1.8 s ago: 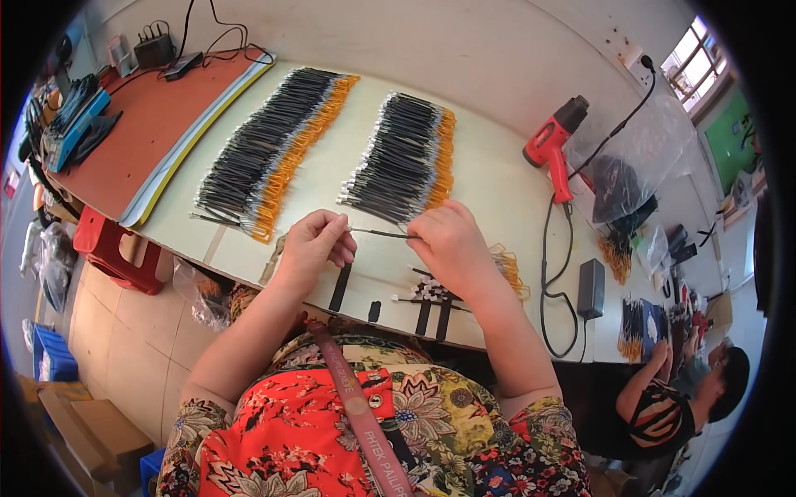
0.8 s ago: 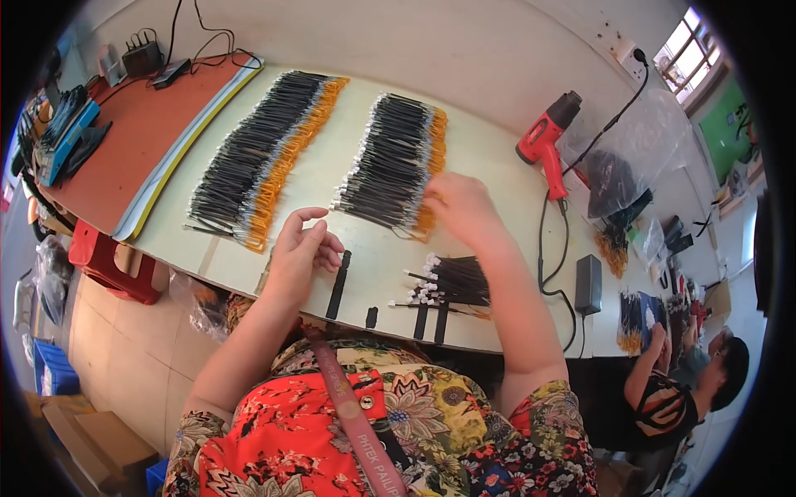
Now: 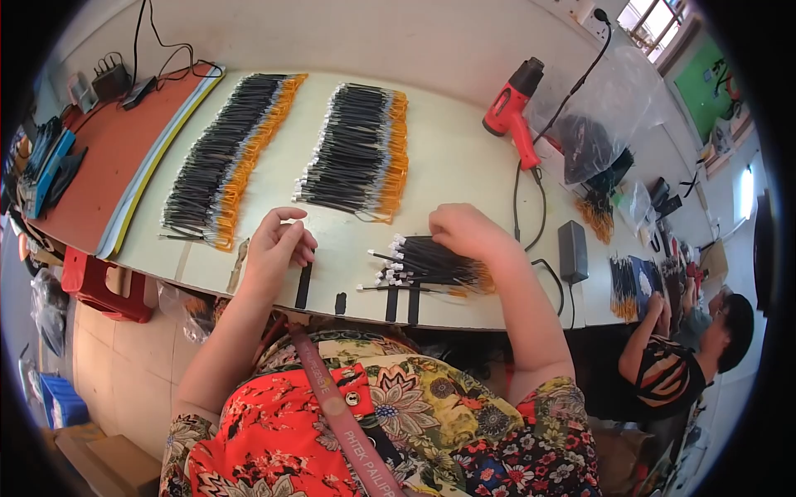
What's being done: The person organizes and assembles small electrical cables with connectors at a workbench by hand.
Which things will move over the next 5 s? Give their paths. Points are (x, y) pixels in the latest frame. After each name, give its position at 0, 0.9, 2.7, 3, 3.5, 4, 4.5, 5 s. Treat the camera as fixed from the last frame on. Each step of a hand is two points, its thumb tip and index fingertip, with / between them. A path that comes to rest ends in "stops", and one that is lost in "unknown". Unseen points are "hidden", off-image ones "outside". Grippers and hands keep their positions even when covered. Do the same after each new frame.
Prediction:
black cable with white connector and orange end: hidden (367, 223) (351, 216) (351, 215) (347, 213) (339, 206) hidden hidden
left hand: (298, 222)/(304, 215) (315, 211)/(320, 222) (299, 219)/(302, 211) (298, 218)/(301, 211) (283, 212)/(277, 194) (275, 212)/(271, 194) (281, 215)/(283, 203) (322, 233)/(329, 223)
right hand: (440, 234)/(441, 231) (384, 229)/(379, 220) (378, 219)/(366, 212) (384, 217)/(367, 213) (376, 214)/(366, 212) (353, 205)/(349, 198) (438, 233)/(434, 232) (443, 223)/(442, 217)

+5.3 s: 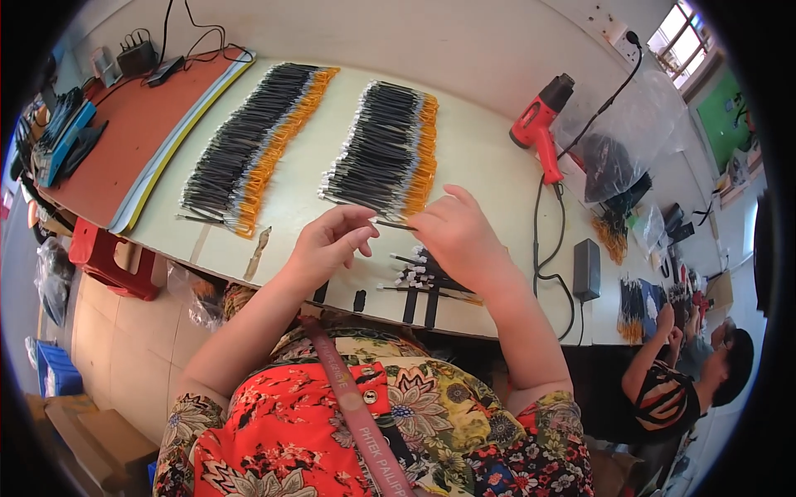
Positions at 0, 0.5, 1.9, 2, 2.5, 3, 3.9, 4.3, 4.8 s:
black cable with white connector and orange end: (407, 227) (382, 224) (372, 216) (372, 215) (359, 210) hidden hidden hidden hidden
black cable with white connector and orange end: hidden hidden hidden hidden hidden hidden (455, 218) (428, 208) (371, 220)
left hand: (366, 229)/(372, 214) (334, 212)/(338, 222) (324, 216)/(323, 203) (319, 213)/(317, 198) (297, 210)/(289, 188) (300, 211)/(296, 192) (330, 221)/(333, 207) (338, 222)/(341, 206) (324, 210)/(331, 218)
right hand: (430, 232)/(418, 225) (408, 225)/(398, 220) (404, 224)/(394, 223) (403, 222)/(393, 222) (390, 214)/(382, 218) (444, 225)/(439, 220) (458, 223)/(457, 214) (436, 212)/(434, 206) (378, 227)/(377, 216)

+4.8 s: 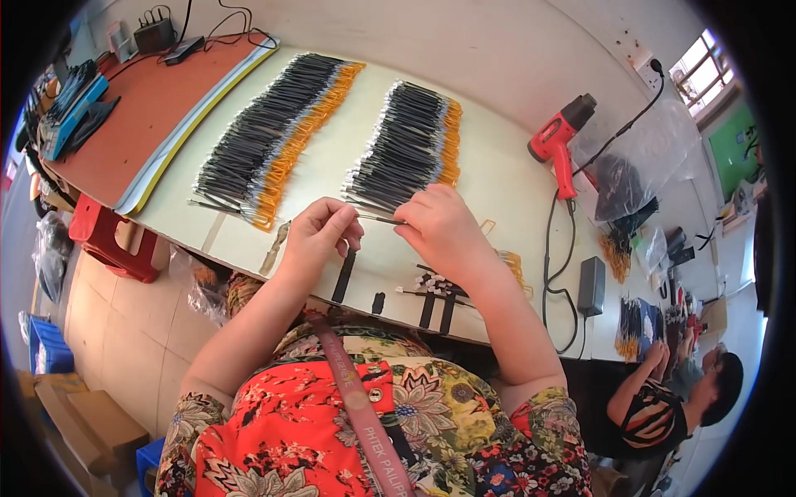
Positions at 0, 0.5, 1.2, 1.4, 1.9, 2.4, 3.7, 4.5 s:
black cable with white connector and orange end: (397, 222) (391, 220) (385, 209) (379, 206) hidden hidden hidden hidden
black cable with white connector and orange end: hidden hidden hidden hidden hidden (475, 245) (399, 227) (394, 214)
left hand: (349, 208)/(354, 217) (346, 203)/(347, 225) (315, 191)/(320, 187) (317, 192)/(322, 188) (324, 199)/(329, 191) (335, 204)/(341, 200) (337, 197)/(338, 211) (315, 186)/(324, 184)
right hand: (403, 230)/(404, 219) (395, 225)/(398, 217) (399, 208)/(402, 204) (388, 206)/(390, 199) (477, 237)/(472, 234) (493, 242)/(487, 244) (416, 236)/(420, 227) (410, 218)/(413, 214)

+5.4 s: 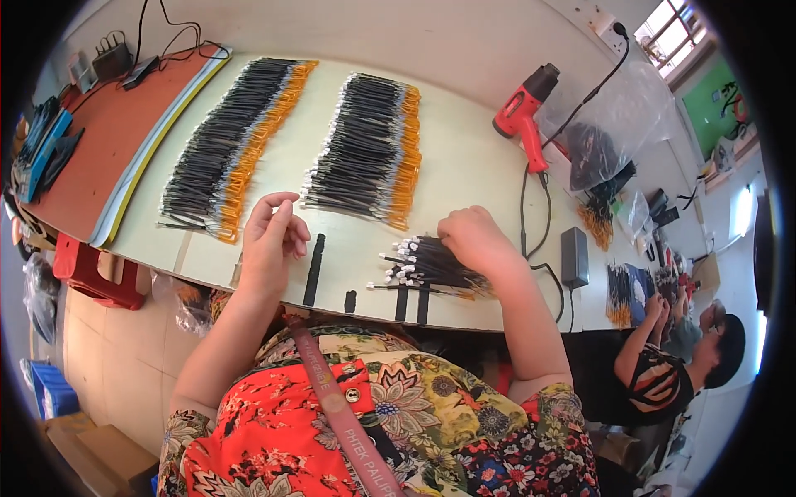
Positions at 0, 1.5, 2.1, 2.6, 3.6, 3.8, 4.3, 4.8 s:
left hand: (286, 200)/(297, 197) (302, 202)/(306, 225) (294, 198)/(303, 207) (277, 196)/(285, 191) (294, 198)/(296, 209) (293, 197)/(295, 207) (278, 196)/(284, 189) (281, 201)/(292, 197)
right hand: (453, 239)/(450, 238) (366, 228)/(366, 220) (366, 224)/(365, 214) (358, 211)/(353, 211) (355, 217)/(360, 211) (356, 217)/(359, 210) (358, 209)/(354, 205) (447, 236)/(446, 233)

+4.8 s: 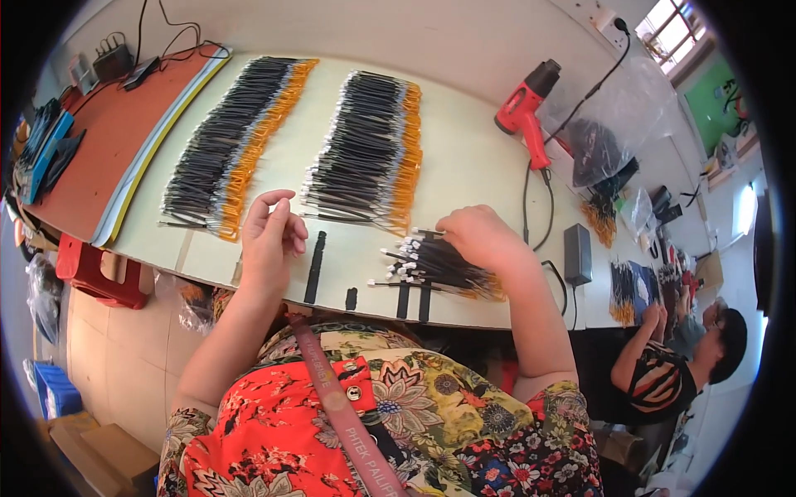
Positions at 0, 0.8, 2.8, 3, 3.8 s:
black cable with white connector and orange end: hidden (440, 210) (351, 211) (349, 215) hidden
left hand: (283, 199)/(295, 194) (317, 214)/(322, 201) (274, 194)/(282, 197) (273, 194)/(283, 195) (283, 198)/(292, 200)
right hand: (451, 234)/(449, 230) (443, 215)/(446, 207) (362, 210)/(362, 205) (361, 208)/(363, 202) (469, 232)/(473, 229)

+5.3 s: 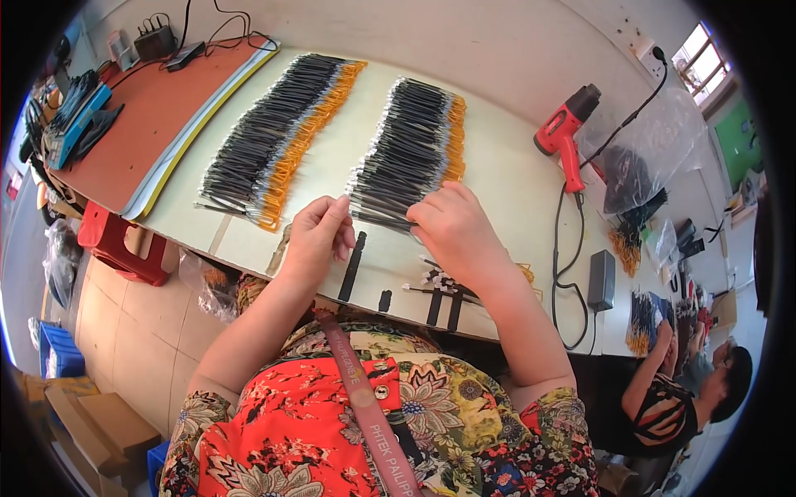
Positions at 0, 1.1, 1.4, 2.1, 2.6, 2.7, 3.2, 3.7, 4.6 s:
black cable with white connector and orange end: hidden hidden hidden hidden hidden hidden (540, 239) (412, 252) (388, 248)
small bundle of black and orange cables: (460, 286) (460, 286) (460, 286) (487, 284) (520, 260) (521, 260) (526, 266) stops
left hand: (345, 199)/(347, 220) (325, 195)/(337, 193) (334, 197)/(344, 197) (362, 215)/(370, 215) (386, 224)/(391, 223) (383, 224)/(388, 224) (375, 223)/(379, 223) (359, 215)/(366, 214) (353, 221)/(361, 206)
right hand: (425, 222)/(421, 221) (498, 249)/(496, 245) (494, 246)/(493, 247) (465, 299)/(471, 268) (509, 269)/(518, 243) (515, 270)/(524, 250) (540, 257)/(545, 258) (424, 268)/(420, 263) (398, 260)/(396, 259)

